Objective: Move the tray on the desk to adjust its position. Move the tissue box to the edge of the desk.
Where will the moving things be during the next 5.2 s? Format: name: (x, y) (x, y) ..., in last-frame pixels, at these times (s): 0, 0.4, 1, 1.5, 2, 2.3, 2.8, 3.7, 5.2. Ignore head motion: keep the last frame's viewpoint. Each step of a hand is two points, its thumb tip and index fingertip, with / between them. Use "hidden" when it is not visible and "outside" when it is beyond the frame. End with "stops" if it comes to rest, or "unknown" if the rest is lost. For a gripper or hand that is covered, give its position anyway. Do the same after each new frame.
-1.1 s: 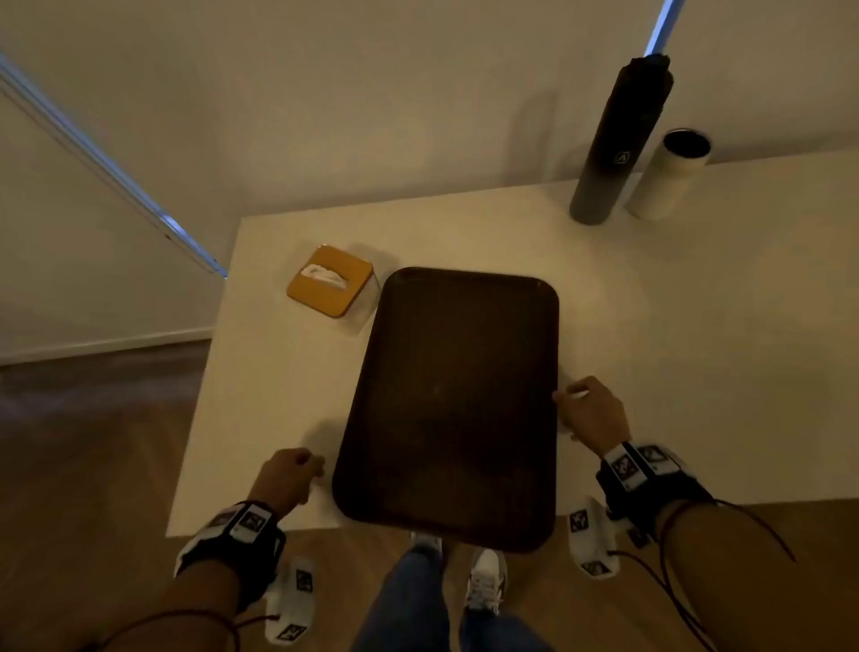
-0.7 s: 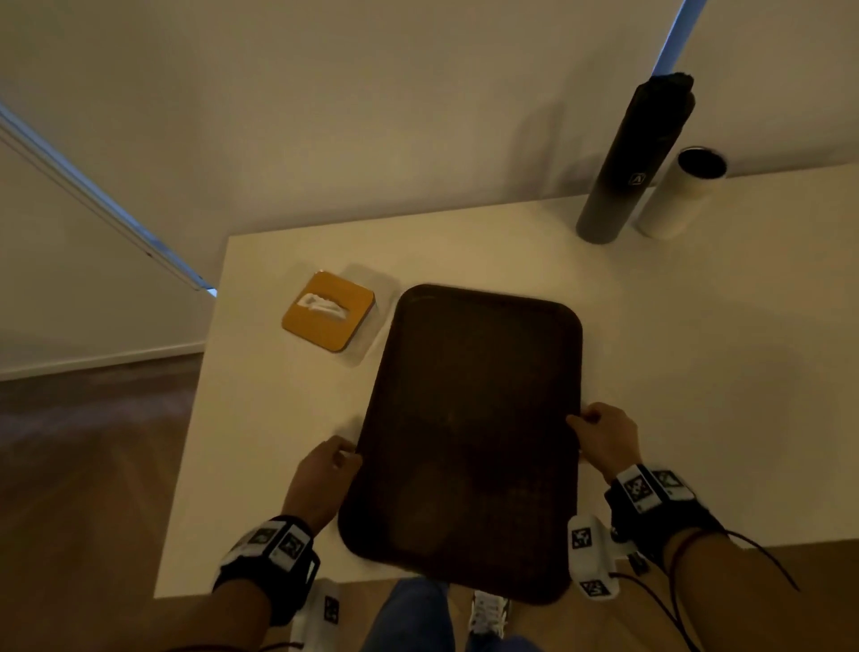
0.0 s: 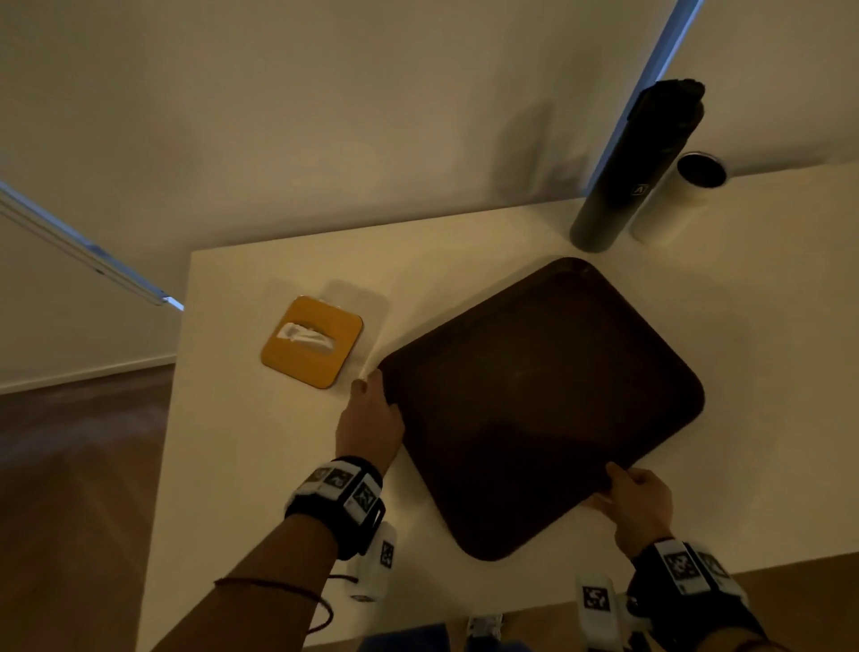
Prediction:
dark brown tray: (537, 399) (530, 370) (490, 344) (467, 338) (456, 315) (454, 303) (451, 287) (455, 279) (455, 279)
tissue box with orange lid: (313, 341) (315, 345) (236, 350) (205, 351) (205, 351) (205, 351) (205, 351) (205, 351) (211, 283)
left hand: (393, 402)/(383, 373) (370, 331)/(328, 282) (287, 337)/(251, 302) (329, 346)/(312, 334) (334, 342)/(331, 321) (330, 320)/(329, 291) (329, 299)/(327, 273) (326, 281)/(311, 266) (166, 274)/(178, 276)
right hand: (606, 466)/(606, 474) (579, 449)/(576, 461) (526, 422)/(525, 428) (544, 393)/(552, 403) (576, 357)/(596, 346) (571, 358)/(589, 344) (564, 346)/(582, 332) (579, 333)/(596, 330) (227, 296)/(262, 278)

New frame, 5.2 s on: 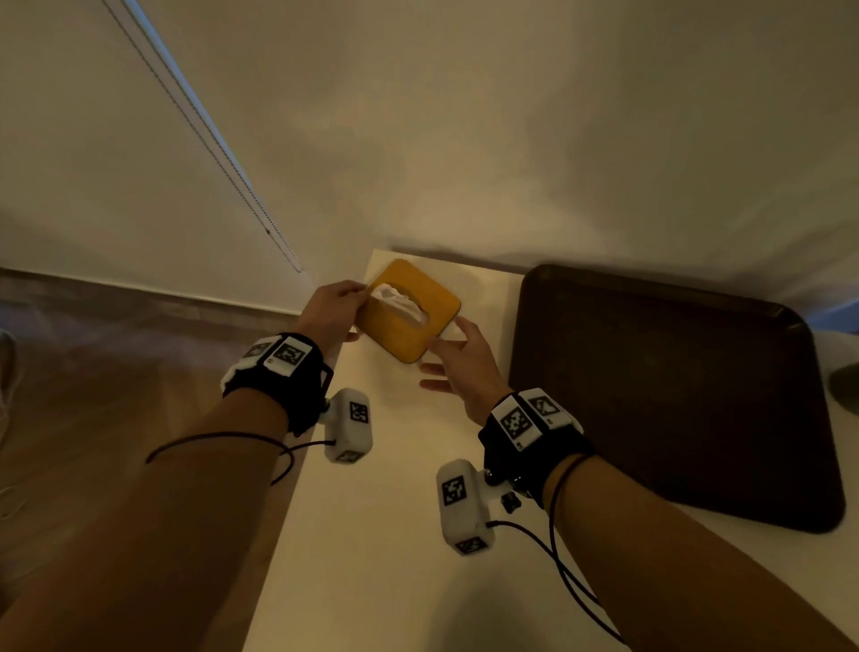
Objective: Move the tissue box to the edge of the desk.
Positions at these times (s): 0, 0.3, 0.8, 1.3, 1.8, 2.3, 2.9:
tissue box with orange lid: (407, 311) (416, 276) (413, 271) (412, 273) (403, 265) (396, 257) (398, 258)
left hand: (368, 288)/(375, 291) (381, 256)/(387, 260) (361, 262)/(374, 265) (369, 244)/(376, 250) (370, 255)/(374, 244) (363, 251)/(368, 235) (363, 253)/(366, 235)
right hand: (426, 337)/(454, 317) (436, 297)/(461, 282) (453, 295)/(476, 281) (439, 301)/(463, 287) (432, 288)/(442, 266) (432, 277)/(432, 251) (429, 275)/(432, 250)

